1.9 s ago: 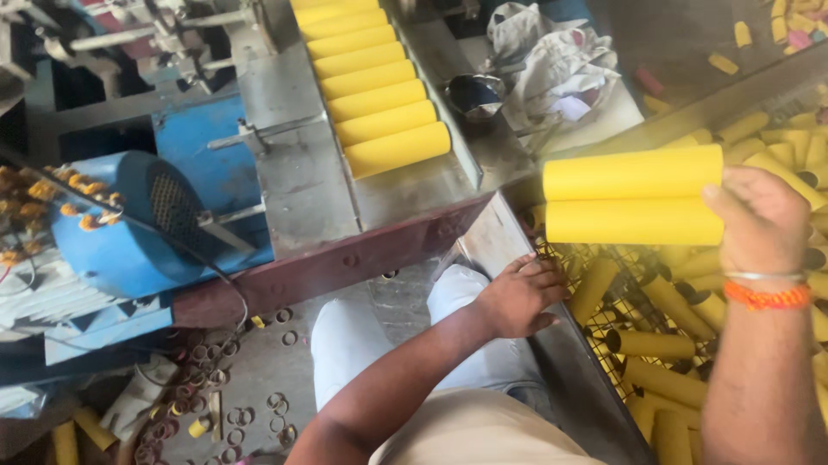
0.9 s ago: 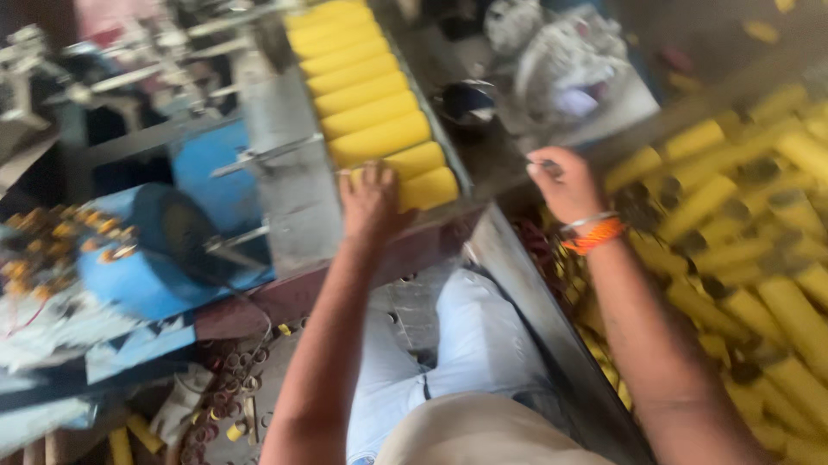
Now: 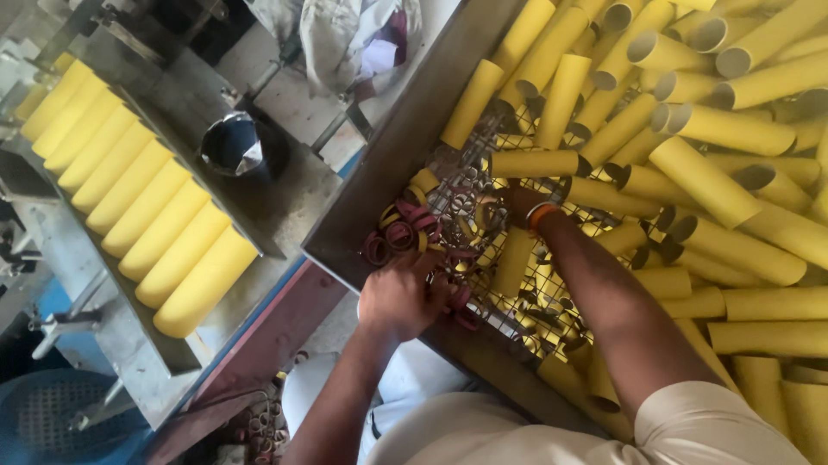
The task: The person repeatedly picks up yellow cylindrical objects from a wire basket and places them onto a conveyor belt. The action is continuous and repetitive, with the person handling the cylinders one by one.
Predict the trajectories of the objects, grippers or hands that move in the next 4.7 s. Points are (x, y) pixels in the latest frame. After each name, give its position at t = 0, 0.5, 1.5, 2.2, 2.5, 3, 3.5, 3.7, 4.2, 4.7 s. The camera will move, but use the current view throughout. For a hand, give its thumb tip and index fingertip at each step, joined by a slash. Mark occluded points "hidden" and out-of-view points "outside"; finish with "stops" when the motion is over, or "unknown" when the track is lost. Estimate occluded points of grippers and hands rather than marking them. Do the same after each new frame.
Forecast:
pair of yellow tubes: (523, 211) (507, 200) (507, 179) (214, 287) (172, 265) stops
pair of yellow tubes: hidden hidden hidden hidden hidden hidden hidden hidden (434, 242) (241, 255)
left hand: (441, 281)/(439, 259) (460, 283)/(451, 259) (474, 286)/(460, 253) (282, 290)/(221, 255) (306, 271)/(255, 242) (468, 288)/(454, 243) (458, 286)/(449, 254) (475, 283)/(460, 254) (384, 354)/(370, 342) outside
right hand: (508, 212)/(500, 183) (549, 176)/(551, 150) (566, 124)/(578, 94) (261, 229)/(258, 226) (494, 196)/(493, 187) (550, 234)/(554, 218) (562, 199)/(563, 195) (562, 211)/(562, 205) (540, 182)/(530, 158) (282, 206)/(251, 193)

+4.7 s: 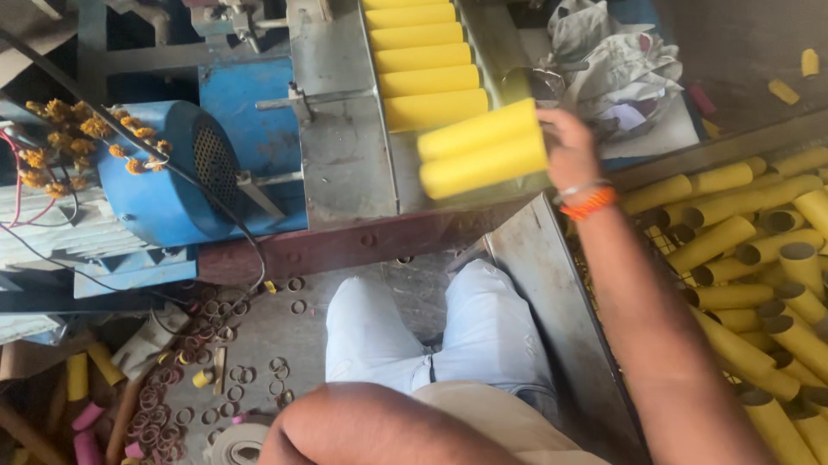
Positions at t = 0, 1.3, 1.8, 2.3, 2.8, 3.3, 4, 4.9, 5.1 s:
pair of yellow tubes: (481, 149) (400, 94) stops
pair of yellow tubes: hidden (658, 250) (626, 264) (707, 229) (425, 157) (403, 134) stops
pair of yellow tubes: hidden hidden hidden hidden hidden hidden (697, 345) (573, 179) (490, 188)
left hand: outside (601, 281)/(596, 269) (608, 287)/(595, 266) (609, 322)/(600, 302) (585, 319)/(610, 290) (571, 323)/(559, 304) (565, 333)/(563, 312) (591, 267)/(591, 153) (520, 255)/(514, 144)
right hand: (542, 140)/(532, 115) (686, 253)/(706, 230) (654, 250)/(641, 257) (758, 240)/(786, 217) (481, 127)/(483, 108) (608, 318)/(613, 306) (706, 373)/(741, 344) (652, 175)/(668, 150) (560, 180)/(570, 154)

